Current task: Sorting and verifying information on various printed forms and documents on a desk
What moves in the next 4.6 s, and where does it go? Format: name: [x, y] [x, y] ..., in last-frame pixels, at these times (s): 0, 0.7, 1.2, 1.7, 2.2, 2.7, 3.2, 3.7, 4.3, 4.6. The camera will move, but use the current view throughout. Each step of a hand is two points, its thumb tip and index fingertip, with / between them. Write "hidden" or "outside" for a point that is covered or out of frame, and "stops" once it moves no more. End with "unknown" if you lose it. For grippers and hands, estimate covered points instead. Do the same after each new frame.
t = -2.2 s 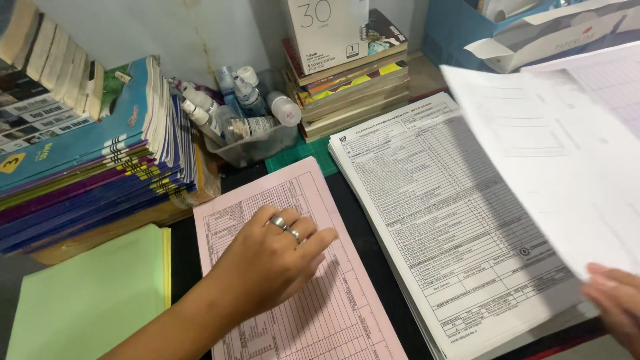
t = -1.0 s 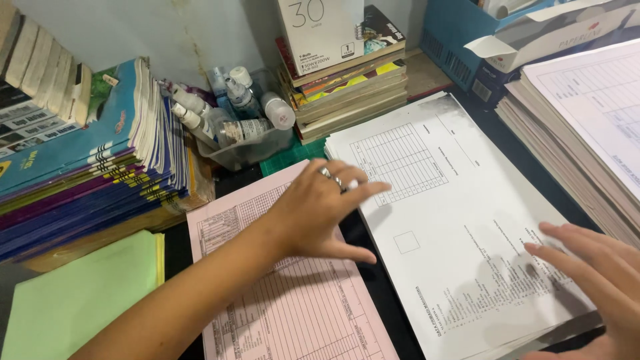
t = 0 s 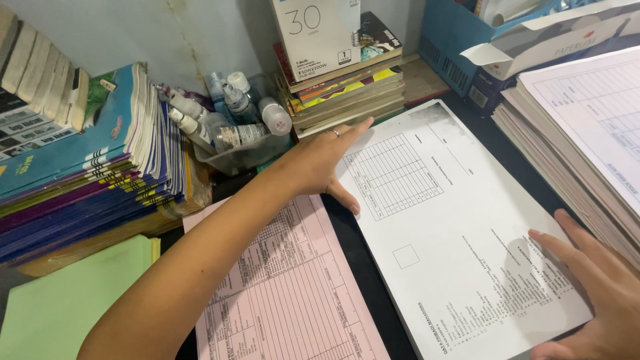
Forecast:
white form sheet with small table: [456, 232] [458, 226] [460, 227] [461, 227] [422, 230] stops
stack of light green sheets: [70, 300] [70, 300] [70, 300] [70, 300] [70, 300] [70, 300] [70, 300] outside outside outside
left hand: [355, 218]/[370, 117] [352, 222]/[371, 124] [352, 221]/[370, 127] [352, 224]/[368, 124] [241, 282]/[236, 216] [177, 291]/[182, 261] [36, 332]/outside outside outside outside
right hand: outside/[539, 232] [535, 359]/[535, 233] [533, 358]/[537, 234] [536, 359]/[538, 235] [509, 353]/[514, 242] outside/[299, 314] outside outside/[103, 333] outside/[108, 296] outside/[104, 292]

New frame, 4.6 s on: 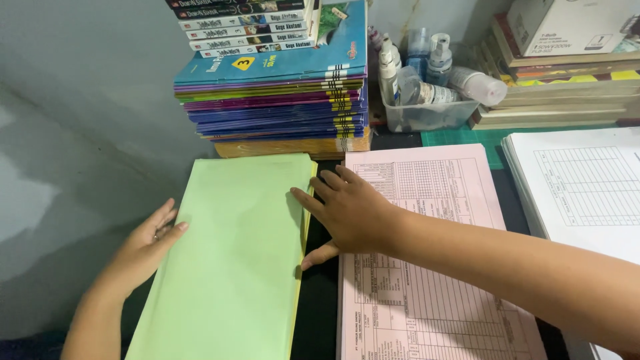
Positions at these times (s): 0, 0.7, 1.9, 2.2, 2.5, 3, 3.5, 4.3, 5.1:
stack of light green sheets: [230, 260] [234, 259] [239, 244] stops
left hand: [184, 225]/[171, 200] [194, 208]/[183, 190] [347, 200]/[333, 204] [344, 201]/[335, 204] [341, 202]/[336, 206] [342, 202]/[337, 203] [343, 202]/[336, 204] stops
right hand: [305, 271]/[294, 187] [299, 248]/[293, 176] [468, 211]/[473, 170] [468, 209]/[474, 171] [468, 208]/[474, 171] [475, 197]/[486, 163] [475, 200]/[474, 171] [474, 200]/[476, 173] [475, 202]/[479, 174]

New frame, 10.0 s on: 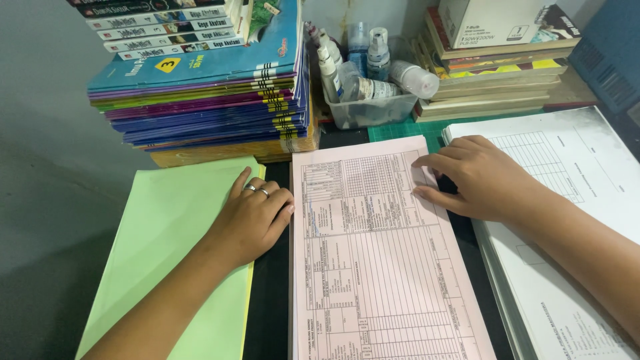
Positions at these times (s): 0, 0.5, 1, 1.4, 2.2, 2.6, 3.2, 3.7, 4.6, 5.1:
left hand: [290, 207]/[287, 206] [290, 208]/[287, 207] [299, 215]/[287, 209] [300, 216]/[286, 210] [290, 207]/[287, 207] [290, 208]/[284, 208] [290, 208]/[285, 208] [289, 213]/[293, 200] [316, 341]/[318, 265] [442, 339]/[437, 259]
right hand: [416, 195]/[415, 166] [416, 194]/[418, 165] [422, 186]/[414, 166] [418, 190]/[413, 166] [418, 190]/[414, 168] [418, 191]/[414, 166] [418, 191]/[414, 167] [435, 198]/[428, 172] outside/[567, 273] unknown

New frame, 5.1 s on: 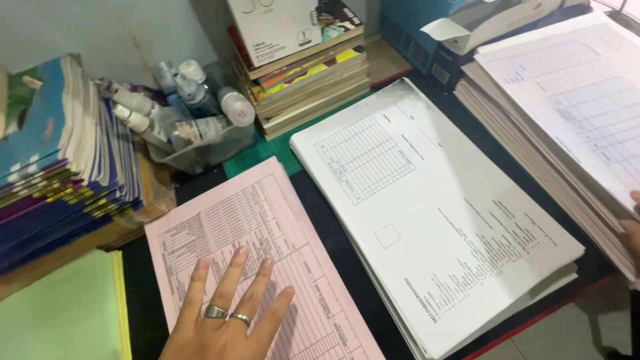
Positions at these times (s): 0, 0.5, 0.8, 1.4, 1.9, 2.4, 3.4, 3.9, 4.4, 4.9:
pale pink stock issue form: [580, 100] [624, 111] outside [345, 267] [243, 302] [237, 304] [235, 323] stops
left hand: outside/[290, 289] outside/[324, 286] outside/[326, 286] [306, 279]/[311, 233] [135, 323]/[150, 284] [144, 306]/[107, 253] [160, 311]/[153, 273] [158, 310]/[155, 275] [154, 305]/[157, 273] [148, 306]/[157, 271]

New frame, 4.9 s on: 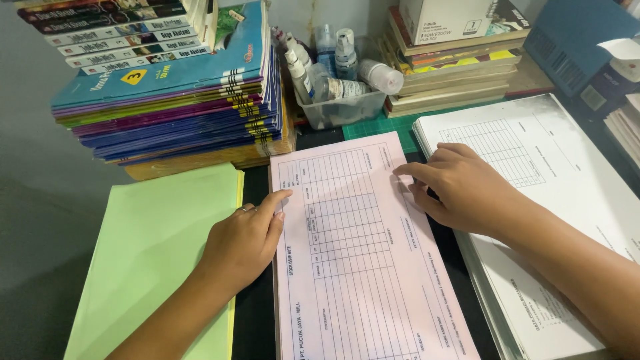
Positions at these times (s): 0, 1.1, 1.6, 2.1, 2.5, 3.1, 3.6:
left hand: [278, 218]/[286, 194] [311, 233]/[268, 165] [304, 229]/[266, 164] [299, 223]/[271, 164] [296, 219]/[272, 165] [285, 226]/[285, 190] [296, 238]/[294, 192]
right hand: [414, 188]/[401, 173] [400, 185]/[390, 140] [403, 187]/[393, 145] [402, 187]/[394, 140] [405, 194]/[393, 141] [407, 196]/[395, 160] [401, 206]/[390, 150]

